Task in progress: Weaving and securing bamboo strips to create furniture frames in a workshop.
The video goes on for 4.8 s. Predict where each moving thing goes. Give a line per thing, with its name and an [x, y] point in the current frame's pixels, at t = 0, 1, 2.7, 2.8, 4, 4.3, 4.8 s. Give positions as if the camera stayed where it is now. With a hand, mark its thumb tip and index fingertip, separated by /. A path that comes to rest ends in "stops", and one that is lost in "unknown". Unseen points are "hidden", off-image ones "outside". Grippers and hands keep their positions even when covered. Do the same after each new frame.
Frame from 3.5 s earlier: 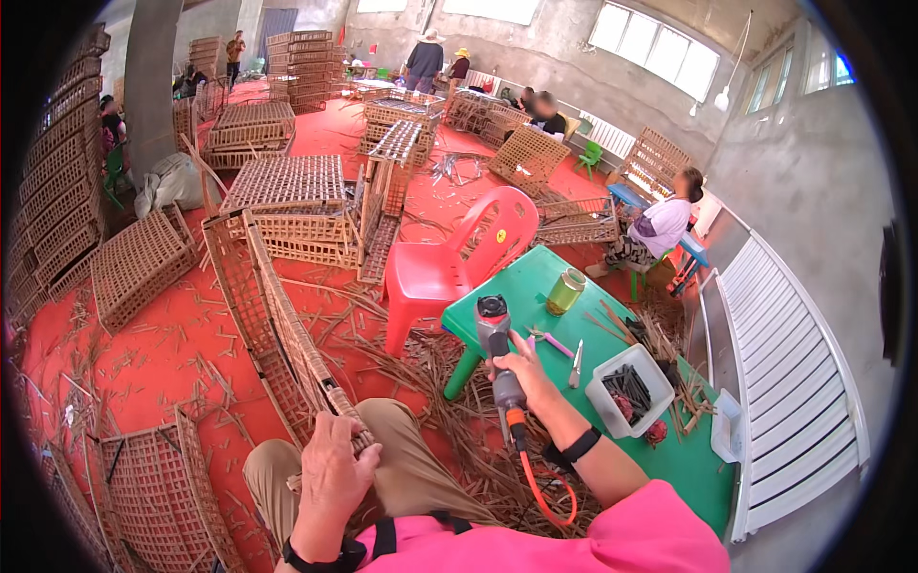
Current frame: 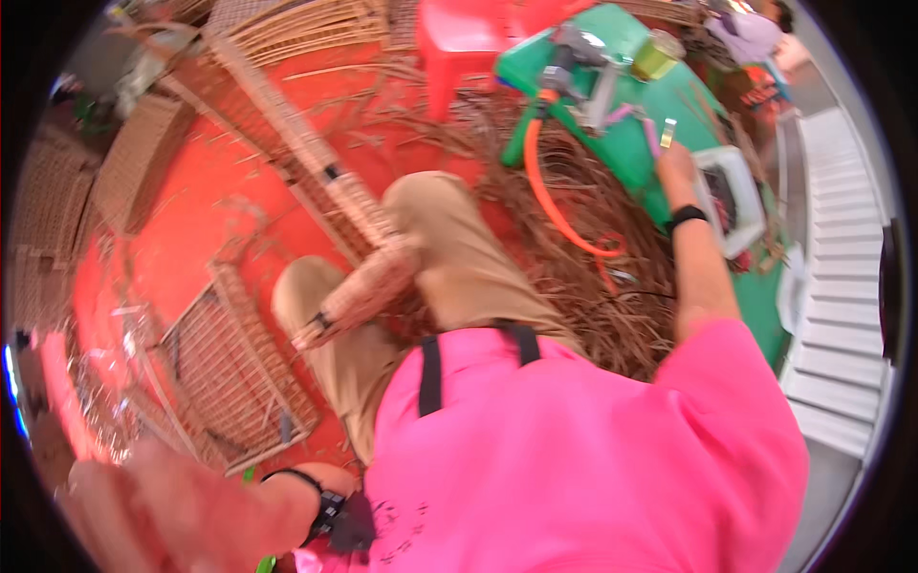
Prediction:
woven bamboo furniture frame: [308, 179] [293, 169] [310, 168] [310, 170] [310, 204] [274, 170] [293, 166]
small metal snips: [668, 136] hidden [394, 213] [394, 214] [630, 125] [683, 150] [684, 155]
right hand: [664, 147]/[668, 152] [684, 154]/[687, 157] [422, 230]/[428, 189] [423, 239]/[429, 191] [619, 144]/[613, 136] [667, 155]/[667, 145] [677, 134]/[674, 135]

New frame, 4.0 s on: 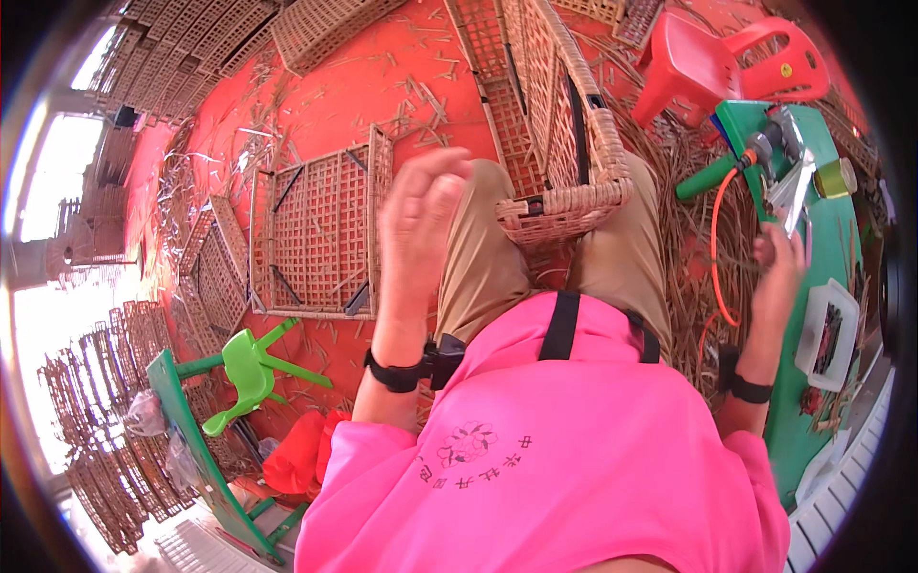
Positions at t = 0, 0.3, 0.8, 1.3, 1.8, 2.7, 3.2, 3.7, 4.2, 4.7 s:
woven bamboo furniture frame: [552, 122] [522, 77] [539, 84] [562, 137] [548, 156] [611, 78] [585, 104] [577, 135] [577, 135] [556, 110]
small metal snips: [793, 215] [813, 267] [812, 271] [812, 275] stops
pink-handled pliers: [799, 222] [799, 222] [799, 222] [799, 222] [799, 222] [799, 222] [807, 227] [762, 234] [723, 207] [674, 187]
left hand: [462, 184]/[464, 160] [525, 225]/[528, 209] [513, 215]/[522, 205] [504, 136]/[506, 138] [552, 10]/[542, 25] [590, 175]/[588, 162] [591, 149]/[580, 149] [744, 281]/[724, 179] [607, 171]/[627, 139] [582, 176]/[604, 166]
right hand: [776, 227]/[773, 218] [797, 264]/[800, 255] [810, 252]/[807, 251] [796, 255]/[803, 250] [689, 199]/[693, 176] [795, 221]/[801, 219] [821, 239]/[825, 248] [743, 278]/[728, 190] [709, 276]/[685, 185] [698, 209]/[688, 150]

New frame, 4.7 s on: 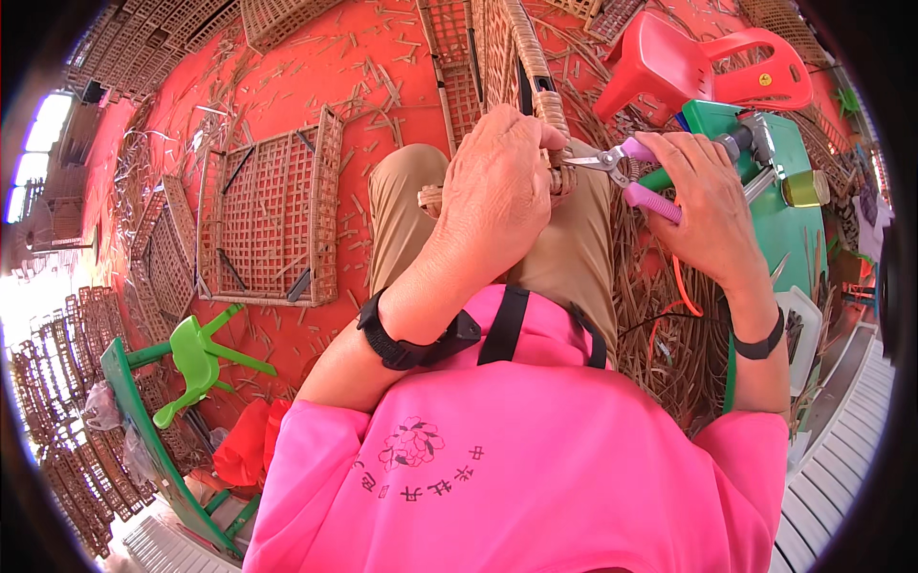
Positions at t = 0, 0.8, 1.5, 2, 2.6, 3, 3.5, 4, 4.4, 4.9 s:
woven bamboo furniture frame: [495, 79] [489, 76] [494, 46] [472, 27] [552, 60] [531, 89] [466, 59] [443, 97] [432, 124] [403, 114]
pink-handled pliers: [627, 169] [629, 163] [774, 240] [772, 254] stops
left hand: [523, 154]/[549, 144] [517, 165]/[547, 147] [578, 178]/[558, 144] [580, 169]/[541, 103] [486, 245]/[488, 171] [384, 171]/[408, 103] [279, 60]/[273, 34] [268, 87]/[250, 83] [311, 33]/[271, 39] [316, 95]/[266, 99]
right hand: [655, 199]/[647, 134] [673, 176]/[653, 140] [757, 233]/[782, 241] [693, 94]/[718, 87] outside [660, 1]/[704, 6] [675, 29]/[707, 51] [674, 137]/[717, 144] [673, 245]/[665, 229] [636, 150]/[588, 169]

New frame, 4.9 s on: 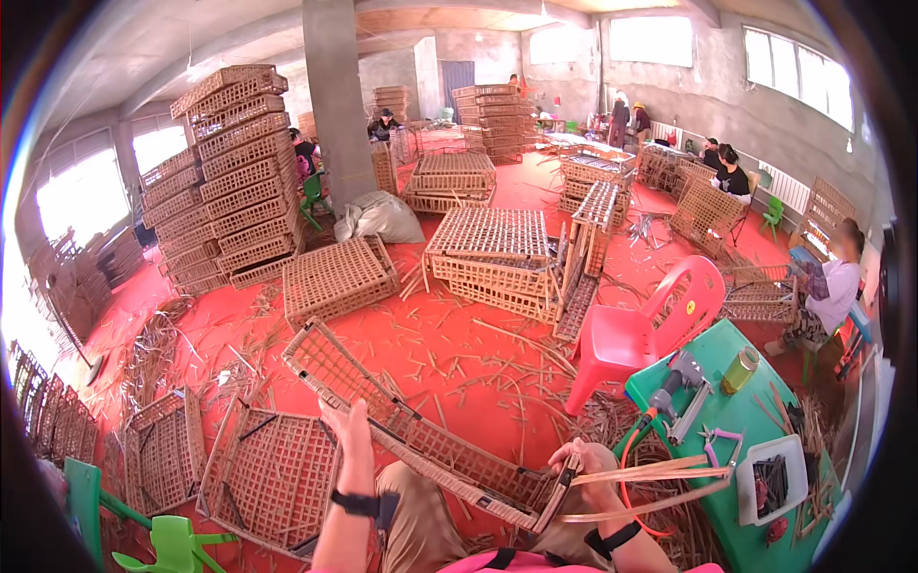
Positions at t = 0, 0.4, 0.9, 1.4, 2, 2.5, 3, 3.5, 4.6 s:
woven bamboo furniture frame: [427, 437] [427, 436] [435, 413] [444, 394] stops
left hand: [360, 407]/[319, 395] [373, 415]/[334, 397] [391, 381]/[370, 358] [442, 447]/[430, 411] [444, 455]/[437, 422] stops
right hand: [581, 438]/[553, 460] [559, 458]/[538, 478] [525, 474]/[509, 499] [511, 465]/[507, 467] [508, 474]/[505, 471] [494, 498]/[508, 465] stops

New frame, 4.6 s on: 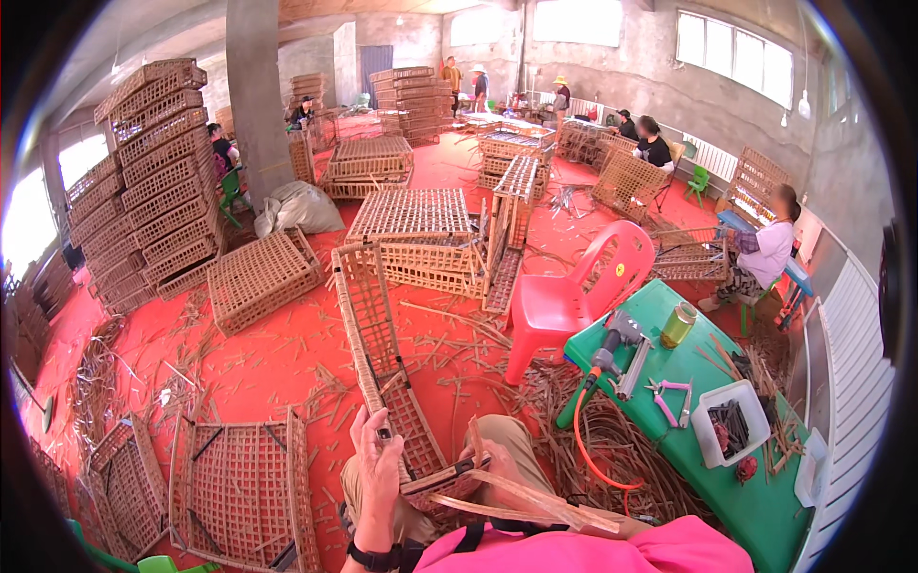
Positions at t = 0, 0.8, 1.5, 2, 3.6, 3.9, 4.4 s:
right hand: [457, 471]/[464, 446] [460, 468]/[465, 445] [461, 466]/[466, 446] [476, 447]/[465, 457] [463, 461]/[464, 453] [470, 458]/[469, 453] [462, 469]/[469, 450]

